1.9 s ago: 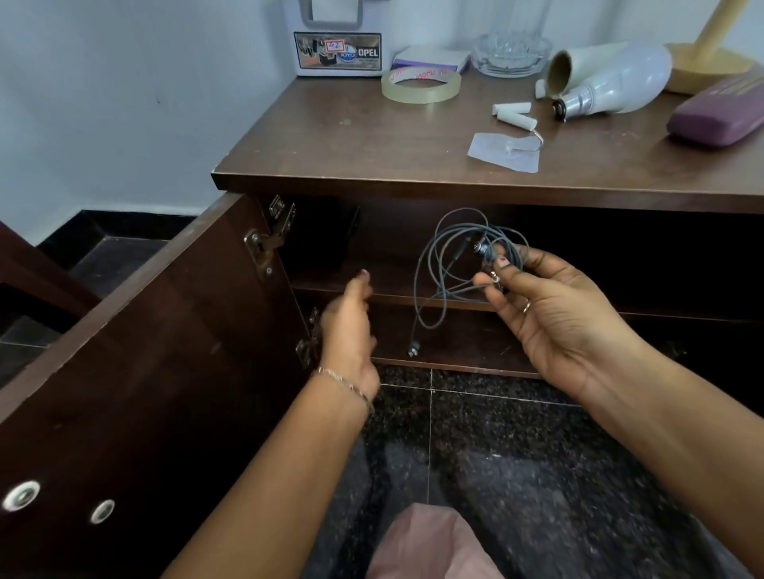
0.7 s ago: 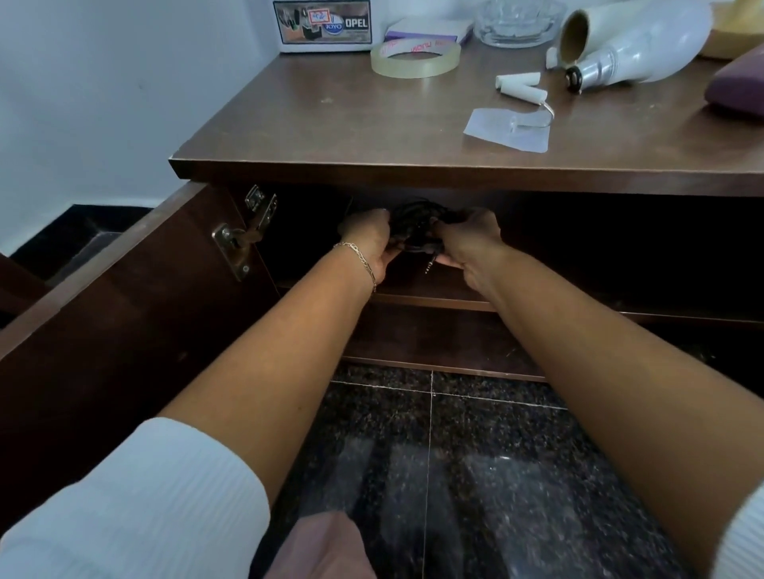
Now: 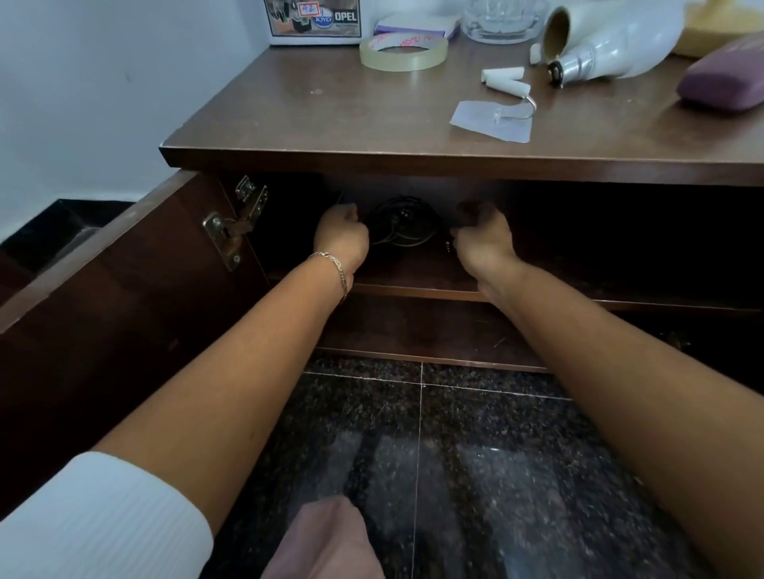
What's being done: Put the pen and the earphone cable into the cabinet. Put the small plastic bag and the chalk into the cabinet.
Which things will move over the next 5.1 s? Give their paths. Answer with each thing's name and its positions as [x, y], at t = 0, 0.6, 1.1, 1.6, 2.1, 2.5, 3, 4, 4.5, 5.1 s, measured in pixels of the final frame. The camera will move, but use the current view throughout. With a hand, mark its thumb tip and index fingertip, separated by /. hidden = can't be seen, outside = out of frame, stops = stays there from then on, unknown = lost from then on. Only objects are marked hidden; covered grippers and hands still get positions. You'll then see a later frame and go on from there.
small clear plastic bag with hook: [493, 119] [493, 119] [487, 121] [512, 140] [494, 284] [504, 242] [510, 228] stops
white chalk piece: [509, 86] [509, 86] [509, 86] [509, 86] [509, 86] [509, 86] [509, 86] [509, 86] [511, 83] [597, 59]
left hand: [355, 230]/[367, 230] [405, 189]/[406, 165] [470, 92]/[468, 83] [502, 118]/[499, 74] [472, 285]/[462, 263] [475, 264]/[478, 251] [482, 260]/[482, 242] [454, 76]/[472, 45] [479, 58]/[515, 49] [496, 56]/[475, 69]
right hand: [460, 235]/[457, 206] [489, 181]/[460, 173] [509, 105]/[522, 74] [544, 110]/[527, 93] [515, 277]/[527, 268] [519, 231]/[527, 226] [541, 214]/[540, 207] [528, 75]/[531, 45] [529, 75]/[534, 74] [622, 76]/[627, 63]

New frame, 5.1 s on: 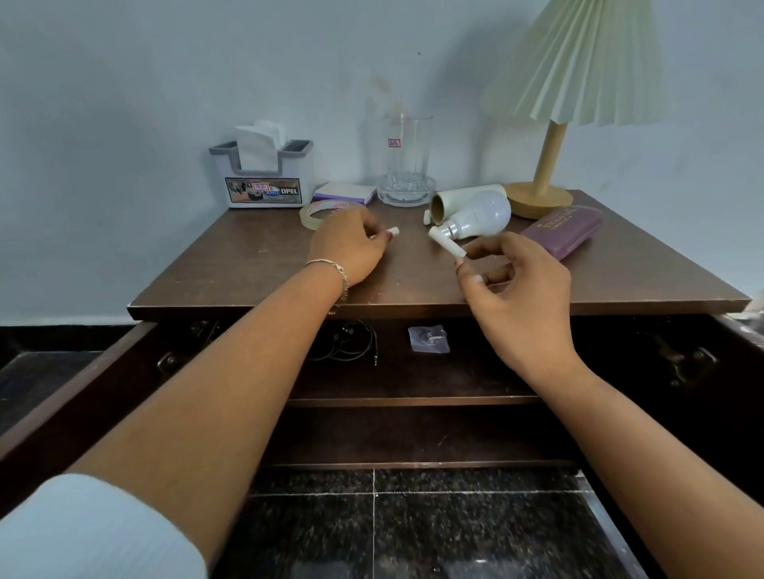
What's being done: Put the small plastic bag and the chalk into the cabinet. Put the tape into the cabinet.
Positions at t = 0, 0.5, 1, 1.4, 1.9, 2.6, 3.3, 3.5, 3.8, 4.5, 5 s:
white chalk piece: [392, 232] [450, 361] [465, 345] [470, 332] stops
white chalk piece: [448, 244] [510, 360] [508, 345] [493, 331] [487, 332] hidden hidden hidden hidden hidden hidden
white chalk piece: [427, 217] [427, 217] [427, 217] [427, 217] [427, 217] [427, 217] hidden hidden hidden hidden [389, 231]
roll of clear tape: [322, 214] [322, 214] [322, 214] [322, 214] [322, 214] [322, 214] [322, 214] [322, 214] [341, 213] stops
left hand: [393, 228]/[382, 233] [450, 365]/[450, 361] [464, 341]/[460, 339] [469, 332]/[461, 325] [462, 331]/[459, 316] [468, 337]/[471, 315] [379, 250]/[361, 242] [357, 238]/[362, 235] [339, 226]/[349, 224] [327, 219]/[336, 211] [328, 221]/[330, 199]
right hand: [461, 257]/[463, 249] [522, 376]/[526, 372] [521, 350]/[523, 346] [510, 334]/[520, 331] [502, 336]/[511, 331] [491, 346]/[505, 343] [398, 237]/[394, 227] [387, 223]/[409, 219] [390, 219]/[420, 219] [392, 216]/[415, 221] [397, 220]/[379, 217]

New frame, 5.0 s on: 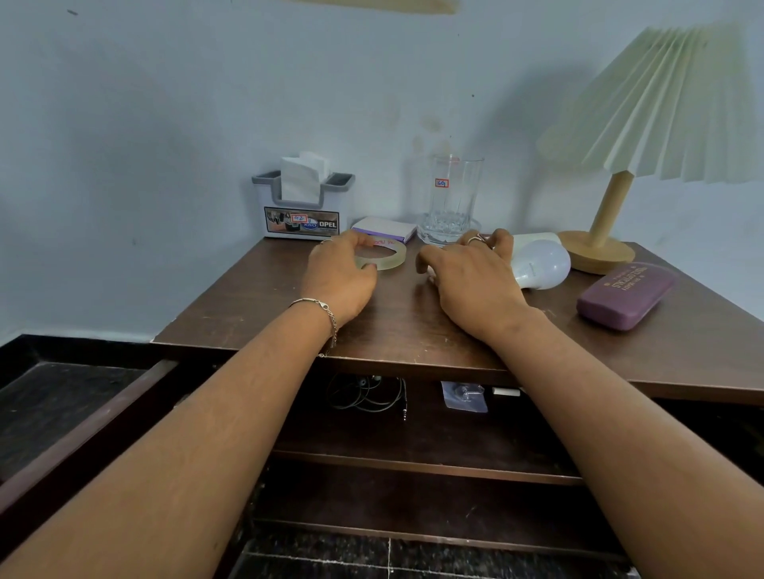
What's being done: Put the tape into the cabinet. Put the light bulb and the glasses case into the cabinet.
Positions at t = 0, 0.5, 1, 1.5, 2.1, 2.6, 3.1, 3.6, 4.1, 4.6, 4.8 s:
white chalk piece: [431, 273] [444, 291] [593, 431] [602, 425] [571, 403] stops
roll of clear tape: [377, 253] [382, 262] [450, 298] [536, 476] [495, 495] [441, 542] [333, 492] [308, 457] [309, 472] stops
left hand: [369, 260]/[372, 236] [387, 273]/[387, 261] [449, 330]/[465, 306] [539, 546]/[551, 509] [491, 547]/[504, 519] outside/[445, 570] [322, 509]/[330, 501] [302, 502]/[328, 466] [349, 504]/[361, 475] [540, 468]/[552, 446] [593, 366]/[595, 339]
right hand: [443, 265]/[423, 259] [455, 293]/[430, 275] [603, 444]/[610, 425] [608, 430]/[616, 429] [575, 408]/[584, 402] [521, 510]/[541, 550] [368, 538]/[365, 501] [370, 524]/[364, 494] [394, 532]/[381, 492] [563, 484]/[555, 450] [672, 423]/[672, 402]

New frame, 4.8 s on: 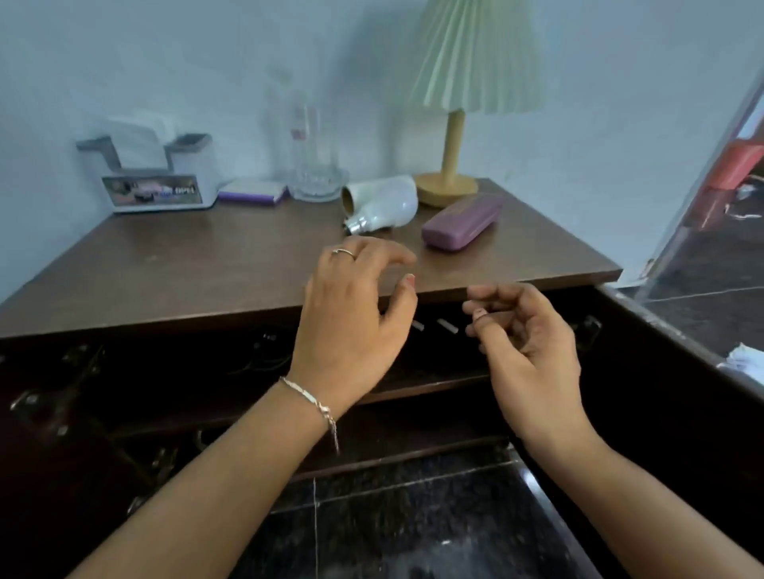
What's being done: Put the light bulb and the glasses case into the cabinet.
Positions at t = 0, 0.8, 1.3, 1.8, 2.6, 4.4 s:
white light bulb: [384, 209] [386, 207] [376, 199] [412, 318] [341, 474] [278, 423]
left hand: [411, 277]/[413, 255] [368, 228]/[351, 212] [350, 228]/[347, 221] [360, 353]/[370, 330] [307, 492]/[315, 478] [284, 461]/[280, 448]
right hand: [475, 311]/[469, 294] [414, 238]/[439, 196] [396, 235]/[436, 169] [401, 331]/[439, 263] [353, 446]/[347, 455] [311, 452]/[309, 436]

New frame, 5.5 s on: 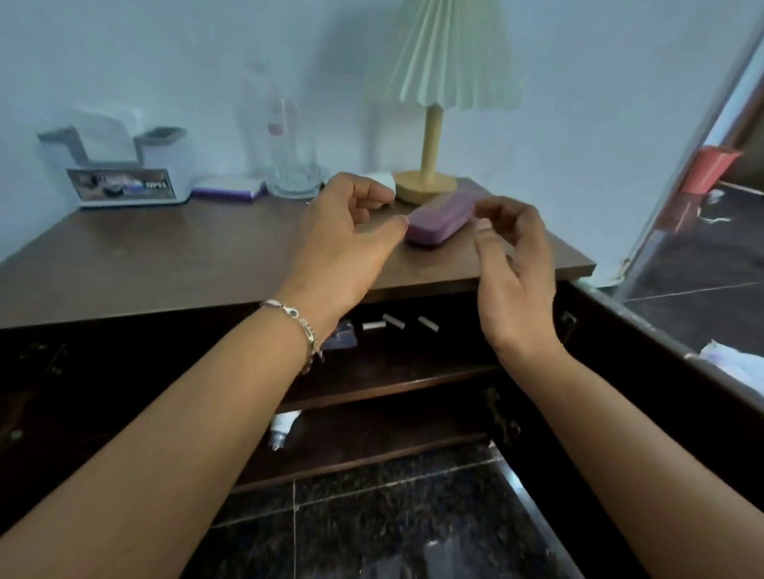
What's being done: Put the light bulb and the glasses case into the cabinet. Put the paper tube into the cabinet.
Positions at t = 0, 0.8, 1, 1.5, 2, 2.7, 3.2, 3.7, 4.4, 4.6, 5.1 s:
purple glasses case: [443, 216] [438, 212] [437, 206] [451, 201] [433, 283] [361, 465] [376, 418] [360, 415] [347, 416] stops
left hand: [411, 214]/[395, 192] [445, 239]/[412, 224] [437, 238]/[414, 213] [423, 229]/[401, 188] [377, 323]/[370, 275] [319, 479]/[324, 467] [309, 439]/[277, 415] [283, 421]/[268, 426] [274, 426]/[257, 421] [287, 434]/[275, 422] [274, 338]/[277, 325]
right hand: [485, 222]/[476, 206] [463, 188]/[475, 188] [464, 185]/[479, 179] [499, 187]/[499, 190] [512, 250]/[508, 253] [405, 443]/[399, 434] [406, 428]/[411, 419] [381, 419]/[393, 424] [363, 429]/[357, 434] [370, 439]/[363, 435] [387, 360]/[378, 346]

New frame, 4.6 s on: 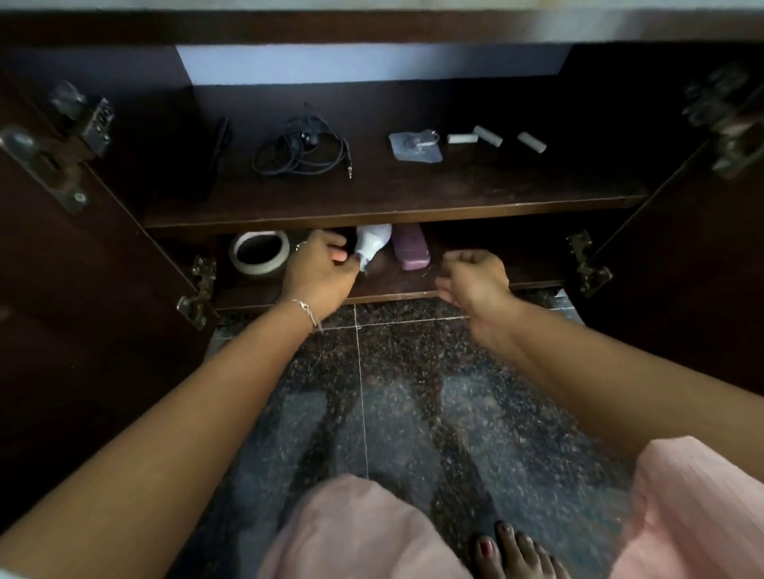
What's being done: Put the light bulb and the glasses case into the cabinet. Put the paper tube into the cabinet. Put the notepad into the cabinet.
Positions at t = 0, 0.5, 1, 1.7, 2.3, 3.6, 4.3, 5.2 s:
white paper tube: outside outside outside outside outside [509, 288] [472, 229] [503, 235]
left hand: [359, 254]/[345, 243] [419, 38]/[429, 6] outside outside outside [485, 303]/[480, 301] [418, 297]/[416, 290] [450, 257]/[447, 247]
right hand: [448, 268]/[443, 261] [569, 112]/[553, 93] outside outside outside [519, 293]/[522, 297] [458, 232]/[494, 233] [506, 247]/[531, 236]

